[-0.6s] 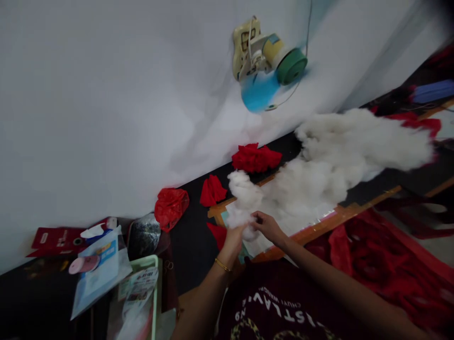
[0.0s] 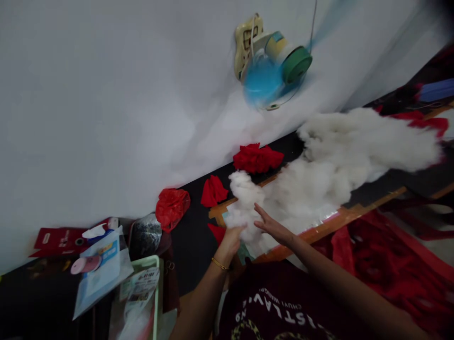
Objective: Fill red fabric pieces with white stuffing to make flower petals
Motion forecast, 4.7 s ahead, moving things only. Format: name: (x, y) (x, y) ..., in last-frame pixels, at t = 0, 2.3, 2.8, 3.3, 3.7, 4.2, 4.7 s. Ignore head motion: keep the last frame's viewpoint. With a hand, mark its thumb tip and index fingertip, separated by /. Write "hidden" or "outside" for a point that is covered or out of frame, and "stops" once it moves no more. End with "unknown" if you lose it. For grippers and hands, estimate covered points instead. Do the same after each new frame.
red fabric petal piece: (217, 233) (222, 235) (225, 230) (229, 224) (231, 218) (223, 224) (220, 222)
wad of white stuffing: (243, 220) (249, 230) (240, 238) (244, 231) (244, 234) (238, 232) (233, 227)
left hand: (248, 224)/(245, 215) (224, 251)/(223, 240) (226, 232)/(228, 231) (233, 235)/(236, 231) (239, 229)/(243, 225) (216, 217)/(213, 215) (217, 213)/(221, 214)
right hand: (254, 222)/(252, 206) (248, 226)/(250, 232) (238, 238)/(238, 240) (239, 223)/(238, 226) (240, 227)/(241, 230) (227, 226)/(226, 225) (229, 234)/(227, 217)

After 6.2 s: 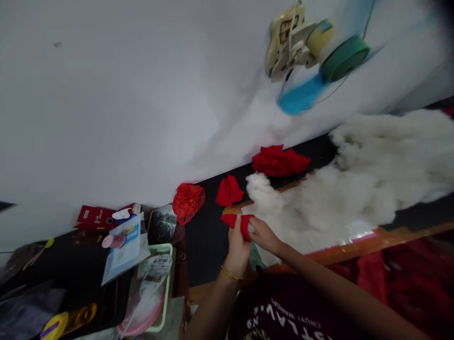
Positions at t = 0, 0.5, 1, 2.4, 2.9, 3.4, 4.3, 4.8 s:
red fabric petal piece: (239, 223) (240, 222) (247, 224) (249, 229) (252, 232) (256, 232) (249, 225) (246, 221)
left hand: (239, 216)/(240, 215) (236, 215)/(243, 216) (248, 220)/(243, 213) (243, 212)/(237, 210) (240, 218)/(240, 216) (250, 221)/(249, 217) (253, 218)/(248, 216) (244, 213)/(240, 211)
right hand: (247, 231)/(242, 225) (252, 233)/(245, 232) (254, 236)/(247, 234) (257, 243)/(251, 242) unknown

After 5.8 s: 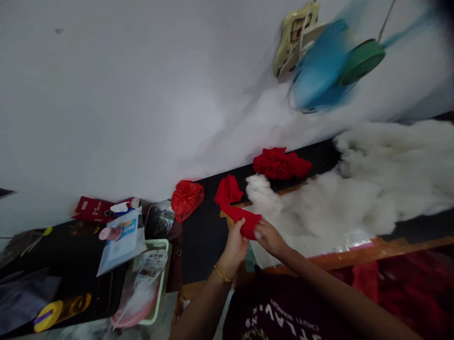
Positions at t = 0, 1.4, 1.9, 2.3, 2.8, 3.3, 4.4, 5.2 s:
red fabric petal piece: (245, 222) (238, 223) (238, 223) (234, 224) (247, 223) (243, 230) (244, 226) (253, 228)
wad of white stuffing: hidden (247, 232) (251, 230) (237, 223) hidden hidden hidden (259, 231)
left hand: (245, 218)/(245, 215) (242, 217)/(242, 220) (243, 219)/(241, 216) (229, 217)/(237, 216) (251, 223)/(252, 218) (227, 214)/(235, 218) (243, 220)/(240, 216) unknown
right hand: (255, 232)/(248, 232) (252, 232)/(244, 230) (253, 230)/(250, 229) (272, 209)/(277, 199) (257, 229)/(250, 225) (247, 236)/(240, 228) (256, 234)/(257, 239) (262, 226)/(253, 221)

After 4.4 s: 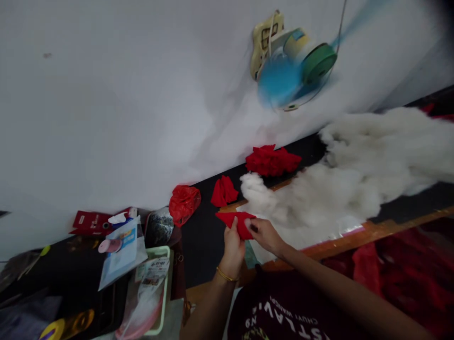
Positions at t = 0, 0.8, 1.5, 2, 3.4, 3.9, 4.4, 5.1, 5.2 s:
red fabric petal piece: (238, 223) (247, 224) (252, 221) (250, 222) (254, 228) (252, 219) stops
wad of white stuffing: hidden (254, 227) (255, 223) (253, 225) (256, 231) (252, 218) (252, 221) (254, 222) (257, 225)
right hand: (250, 229)/(252, 234) (256, 221)/(247, 218) (255, 218)/(250, 216) (257, 221)/(251, 214) (256, 223)/(253, 222) (258, 216)/(259, 207) (258, 216)/(253, 214) (258, 220)/(253, 210) (262, 218)/(254, 212)

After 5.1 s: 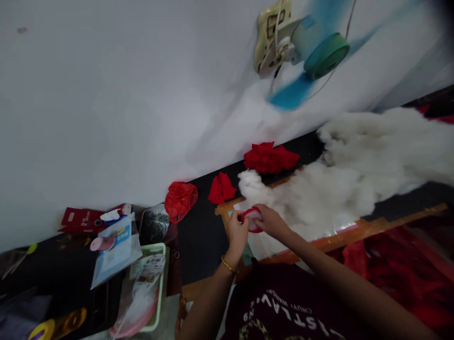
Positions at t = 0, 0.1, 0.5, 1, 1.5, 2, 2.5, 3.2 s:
red fabric petal piece: (252, 218) (254, 219) (246, 220) (249, 215) (242, 216) (244, 213) (246, 213) (258, 220)
wad of white stuffing: (253, 220) (255, 223) (257, 230) hidden hidden hidden hidden hidden
left hand: (245, 219)/(245, 215) (248, 221)/(248, 216) (231, 209)/(241, 212) (245, 209)/(244, 206) (235, 206)/(239, 207) (242, 210)/(241, 206) (253, 219)/(246, 210) (259, 229)/(261, 226)
right hand: (256, 218)/(252, 208) (260, 216)/(252, 210) (261, 218)/(248, 206) (251, 232)/(246, 229) (253, 230)/(248, 222) (256, 220)/(254, 221) (253, 224)/(250, 218) (251, 211)/(245, 209)

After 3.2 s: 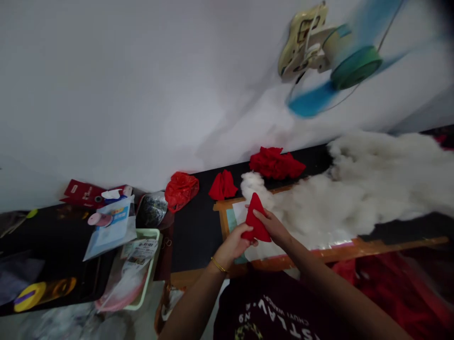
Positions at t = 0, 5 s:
left hand: (256, 228)/(258, 227) (223, 226)/(227, 225)
right hand: (251, 210)/(245, 208) (296, 242)/(290, 234)

